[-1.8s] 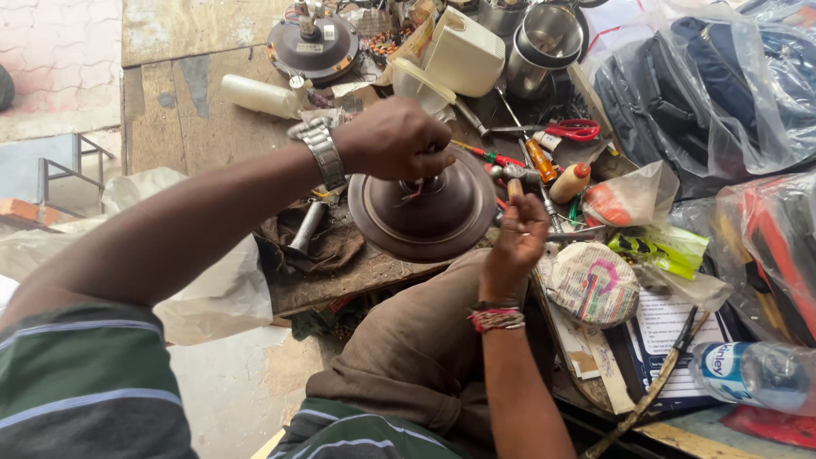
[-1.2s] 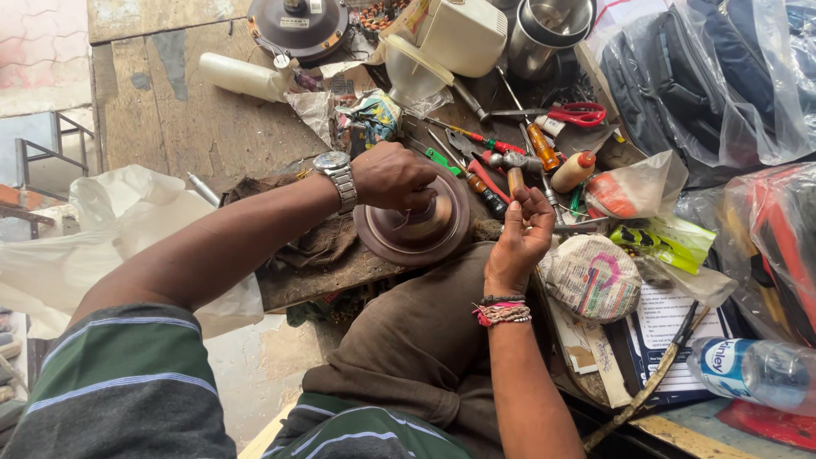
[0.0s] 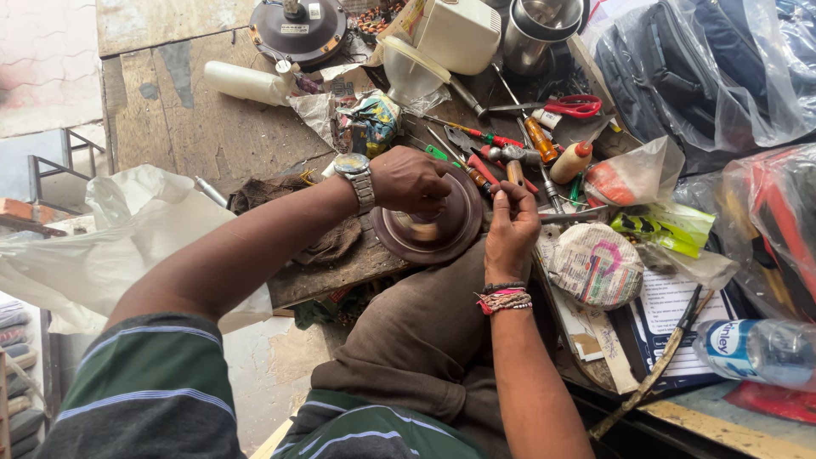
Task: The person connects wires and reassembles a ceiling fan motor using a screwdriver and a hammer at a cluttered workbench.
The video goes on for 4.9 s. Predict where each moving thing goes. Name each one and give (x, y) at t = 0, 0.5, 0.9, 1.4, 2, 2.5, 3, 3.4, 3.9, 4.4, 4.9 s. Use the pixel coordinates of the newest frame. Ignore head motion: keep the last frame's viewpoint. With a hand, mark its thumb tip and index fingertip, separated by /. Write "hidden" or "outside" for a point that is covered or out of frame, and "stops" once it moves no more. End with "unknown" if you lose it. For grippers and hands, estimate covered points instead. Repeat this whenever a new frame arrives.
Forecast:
white capacitor with yellow wires: (330, 168) (330, 168) (330, 168) (330, 168) (330, 168) (340, 160) (401, 257) (423, 232) (419, 229) (423, 227) (443, 221)
left hand: (440, 204)/(427, 194) (438, 208)/(430, 195) (438, 209)/(432, 197) (435, 205)/(426, 194) (371, 123)/(360, 115) (343, 161)/(334, 158) (393, 272)/(393, 245) (378, 239)/(385, 229) (362, 205)/(365, 195) (350, 198)/(355, 186) (318, 194)/(324, 189)
right hand: (501, 191)/(501, 184) (486, 192)/(487, 187) (483, 193)/(483, 188) (483, 193)/(482, 188) (485, 193)/(483, 186) (484, 190)/(482, 185) (402, 262)/(401, 229) (424, 241)/(432, 218) (421, 242)/(430, 215) (424, 240)/(431, 217) (441, 232)/(452, 212)

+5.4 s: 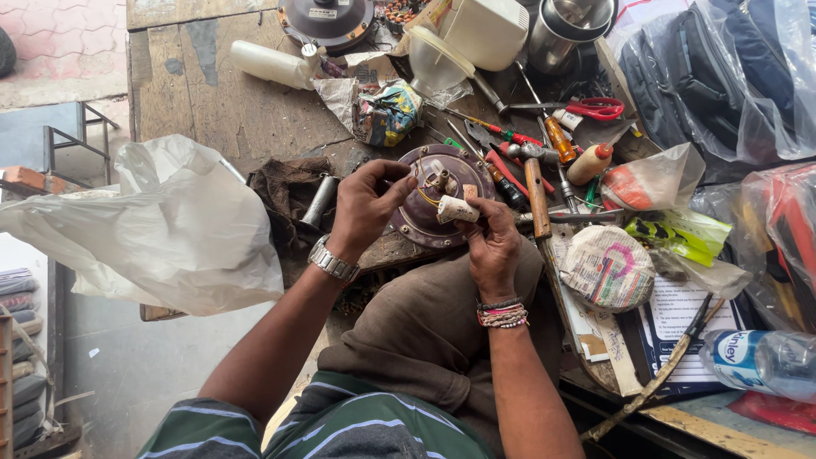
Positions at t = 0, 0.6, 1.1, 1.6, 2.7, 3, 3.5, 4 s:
white capacitor with yellow wires: (458, 210) (451, 208) (452, 212) (442, 219) (314, 74) (319, 93) stops
left hand: (412, 183)/(409, 174) (397, 162)/(403, 165) (413, 182)/(423, 167) (422, 172)/(420, 163) (330, 47)/(318, 35) (360, 166)/(342, 136) (291, 173)/(291, 175) (291, 167)/(292, 173)
right hand: (456, 222)/(467, 201) (451, 221)/(463, 200) (459, 226)/(453, 203) (452, 234)/(440, 216) stops

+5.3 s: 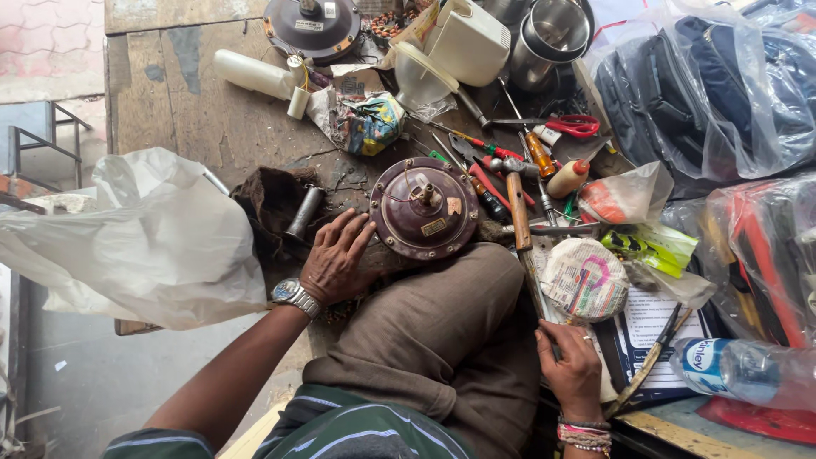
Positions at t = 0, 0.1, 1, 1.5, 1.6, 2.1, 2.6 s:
left hand: (381, 270)/(372, 219) (381, 279)/(372, 222) (385, 276)/(371, 217) (390, 274)/(375, 218) (390, 272)/(374, 216) (390, 281)/(370, 223) (394, 281)/(379, 221)
right hand: (539, 332)/(544, 322) (537, 332)/(545, 321) (542, 323)/(551, 331) (539, 328)/(546, 333) (538, 324)/(547, 330) (542, 324)/(553, 331) (553, 335)/(559, 347)

